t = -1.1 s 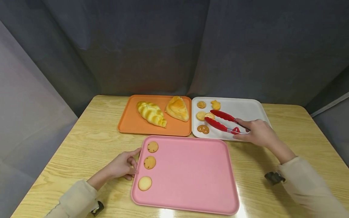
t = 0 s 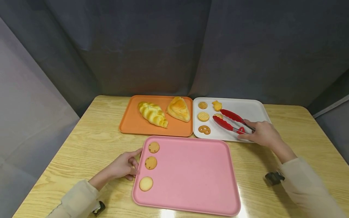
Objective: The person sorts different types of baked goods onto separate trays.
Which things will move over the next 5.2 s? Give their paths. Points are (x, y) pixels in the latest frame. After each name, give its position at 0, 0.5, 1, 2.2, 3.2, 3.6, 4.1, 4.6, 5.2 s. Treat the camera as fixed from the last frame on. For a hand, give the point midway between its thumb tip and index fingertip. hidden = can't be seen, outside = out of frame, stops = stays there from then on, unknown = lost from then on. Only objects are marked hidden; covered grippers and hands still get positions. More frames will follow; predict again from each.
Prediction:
red tongs: (238, 125) (231, 130) (220, 137) (193, 144) (177, 147) (175, 147) (176, 146) (183, 146) (199, 143)
chocolate chip cookie: (154, 147) (154, 147) (154, 147) (154, 147) (154, 147) (152, 146) (152, 144) (158, 144) (173, 139)
right hand: (244, 129) (239, 134) (227, 140) (200, 146) (184, 148) (182, 148) (184, 147) (190, 147) (206, 145)

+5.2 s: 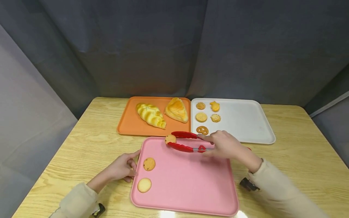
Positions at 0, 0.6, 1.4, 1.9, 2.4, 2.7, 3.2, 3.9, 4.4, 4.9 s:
red tongs: (197, 144) (211, 136) (228, 126) (238, 120) (245, 114) (248, 113) (248, 112) (249, 112) (248, 114) (245, 118)
chocolate chip cookie: (171, 139) (186, 129) (203, 118) (213, 112) (222, 106) (226, 104) (228, 104) stops
right hand: (203, 145) (218, 138) (234, 129) (244, 124) (251, 118) (253, 116) (253, 116) (254, 116) (253, 118) (252, 121)

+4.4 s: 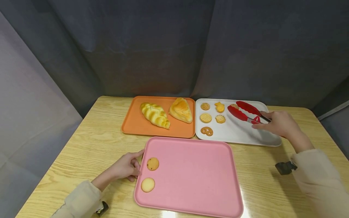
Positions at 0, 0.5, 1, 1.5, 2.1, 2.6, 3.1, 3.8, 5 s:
red tongs: (254, 116) (251, 119) (248, 124) (241, 131) (227, 142) (214, 153) (203, 157) (187, 159) (178, 161)
right hand: (259, 119) (258, 123) (255, 127) (248, 135) (234, 146) (220, 155) (209, 159) (194, 160) (185, 161)

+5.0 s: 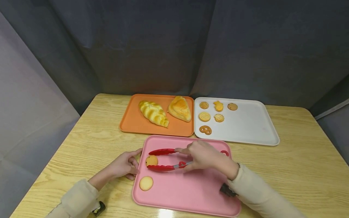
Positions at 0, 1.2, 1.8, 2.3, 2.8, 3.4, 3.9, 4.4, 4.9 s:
red tongs: (177, 159) (198, 152) (213, 148) (228, 143) (245, 135) (252, 129) (253, 128) (254, 127) (252, 132)
chocolate chip cookie: (152, 161) (172, 150) (188, 143) (202, 136) (218, 127) (228, 120) (232, 119) stops
right hand: (183, 160) (205, 155) (219, 150) (234, 147) (251, 139) (258, 133) (259, 131) (260, 131) (258, 137)

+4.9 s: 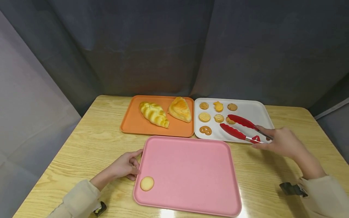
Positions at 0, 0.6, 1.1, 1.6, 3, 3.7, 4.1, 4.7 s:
red tongs: (251, 132) (238, 143) (228, 152) (219, 158) (188, 176) (177, 179) (173, 179) (177, 177)
right hand: (258, 137) (246, 147) (239, 157) (228, 160) (195, 175) (184, 177) (180, 179) (184, 178)

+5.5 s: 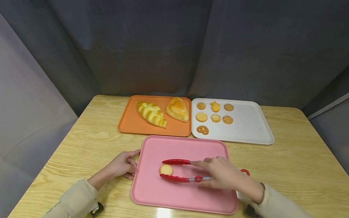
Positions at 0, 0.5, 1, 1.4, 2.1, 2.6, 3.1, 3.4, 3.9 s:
red tongs: (193, 171) (205, 167) (216, 162) (229, 153) (238, 138) (239, 138) (246, 140) (254, 152) (270, 170)
plain pale round cookie: (166, 170) (179, 162) (189, 156) (202, 145) (214, 129) (217, 129) stops
right hand: (198, 173) (211, 169) (221, 165) (234, 157) (243, 143) (244, 141) (252, 144) (258, 156) (274, 174)

